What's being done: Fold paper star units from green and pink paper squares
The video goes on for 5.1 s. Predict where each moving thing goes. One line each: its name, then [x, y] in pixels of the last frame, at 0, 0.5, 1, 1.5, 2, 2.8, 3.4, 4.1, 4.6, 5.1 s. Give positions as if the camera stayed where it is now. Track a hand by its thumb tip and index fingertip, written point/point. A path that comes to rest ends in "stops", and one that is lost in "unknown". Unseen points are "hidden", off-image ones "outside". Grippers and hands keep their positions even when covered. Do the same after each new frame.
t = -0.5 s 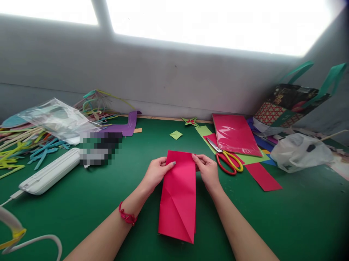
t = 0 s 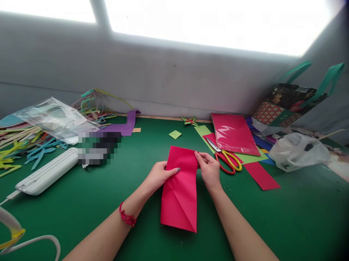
folded pink paper sheet: [180, 188] [182, 183] [182, 181] [180, 177] [176, 165] [181, 166] [188, 156] [184, 151] [189, 215] [177, 183]
left hand: [181, 168]/[181, 169] [182, 171]/[182, 173] [181, 169]/[180, 172] [178, 165]/[179, 166] [172, 157]/[173, 156] [172, 156]/[176, 158] [179, 167]/[177, 169] [162, 152]/[163, 147] [173, 178]/[174, 179] [165, 153]/[169, 153]
right hand: [198, 154]/[196, 155] [204, 152]/[201, 153] [204, 152]/[201, 153] [206, 150]/[199, 150] [188, 162]/[185, 166] [191, 162]/[191, 167] [197, 156]/[197, 162] [189, 165]/[186, 163] [189, 166]/[185, 175] [186, 158]/[186, 162]

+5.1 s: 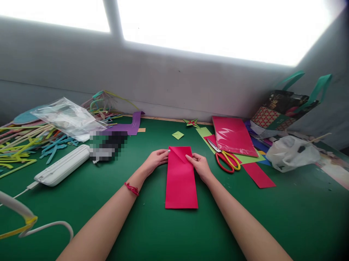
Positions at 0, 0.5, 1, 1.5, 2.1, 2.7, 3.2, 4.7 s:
left hand: [170, 151]/[173, 151] [178, 151]/[178, 154] [177, 149]/[178, 153] [177, 149]/[177, 152] [174, 148]/[175, 151] [177, 149]/[177, 152] stops
right hand: [189, 156]/[189, 160] [190, 151]/[187, 152] [189, 152]/[188, 154] stops

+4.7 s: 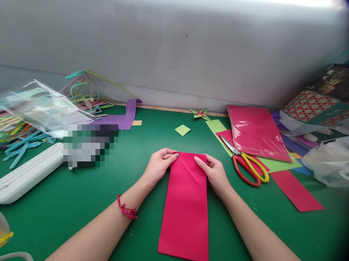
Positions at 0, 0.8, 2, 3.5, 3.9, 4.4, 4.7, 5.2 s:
right hand: [198, 158]/[197, 161] [200, 156]/[201, 164] [195, 161]/[189, 160] [197, 160]/[191, 158] [197, 160]/[191, 158] [197, 160]/[191, 159] [196, 161]/[191, 159] [203, 155]/[197, 154]

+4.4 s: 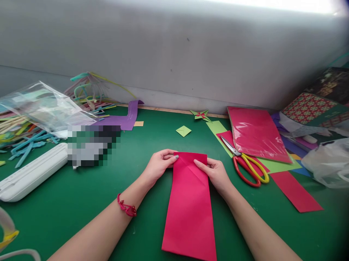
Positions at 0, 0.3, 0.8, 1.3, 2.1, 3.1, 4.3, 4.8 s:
right hand: [198, 161]/[192, 159] [197, 161]/[192, 160] [203, 156]/[198, 155] [200, 157]/[194, 160] [198, 161]/[191, 161] [199, 158]/[192, 160] [201, 158]/[194, 157] [204, 155]/[196, 159]

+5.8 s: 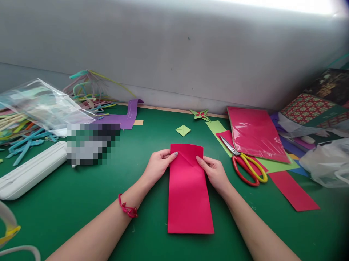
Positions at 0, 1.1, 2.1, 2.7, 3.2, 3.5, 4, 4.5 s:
folded pink paper sheet: [189, 188] [185, 175] [184, 161] [188, 155] [188, 155] [189, 155] [188, 155] [191, 166]
left hand: [178, 152]/[180, 152] [177, 152]/[180, 151] [174, 149]/[180, 150] [178, 152]/[183, 153] [177, 153]/[182, 157] [176, 152]/[180, 161] [177, 152]/[179, 162] [181, 157]/[184, 165]
right hand: [199, 159]/[196, 166] [199, 159]/[195, 168] [197, 162]/[196, 170] [200, 158]/[202, 169] [199, 159]/[200, 168] [199, 159]/[200, 168] [200, 159]/[199, 169] [208, 153]/[199, 157]

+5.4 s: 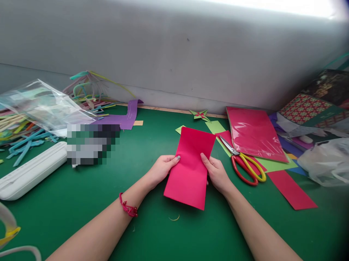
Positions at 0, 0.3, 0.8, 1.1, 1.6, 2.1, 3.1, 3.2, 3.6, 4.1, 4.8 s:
folded pink paper sheet: [190, 168] [189, 163] [187, 157] [182, 151] [184, 151] [184, 150] [190, 156] [190, 156] [189, 154] [185, 152] [177, 145]
left hand: [181, 157]/[186, 163] [179, 155]/[182, 163] [177, 151]/[179, 159] [172, 148]/[175, 155] [174, 148]/[176, 156] [174, 148]/[178, 154] [180, 152]/[181, 161] [181, 154]/[182, 160] [179, 153]/[180, 159] [176, 151]/[177, 157] [169, 145]/[170, 151]
right hand: [203, 156]/[199, 165] [201, 157]/[196, 164] [199, 159]/[198, 169] [198, 160]/[196, 171] [199, 160]/[192, 164] [195, 161]/[195, 167] [196, 159]/[192, 157] [196, 159]/[192, 157] [199, 159]/[192, 157] [200, 159]/[196, 167] [193, 164]/[193, 170]

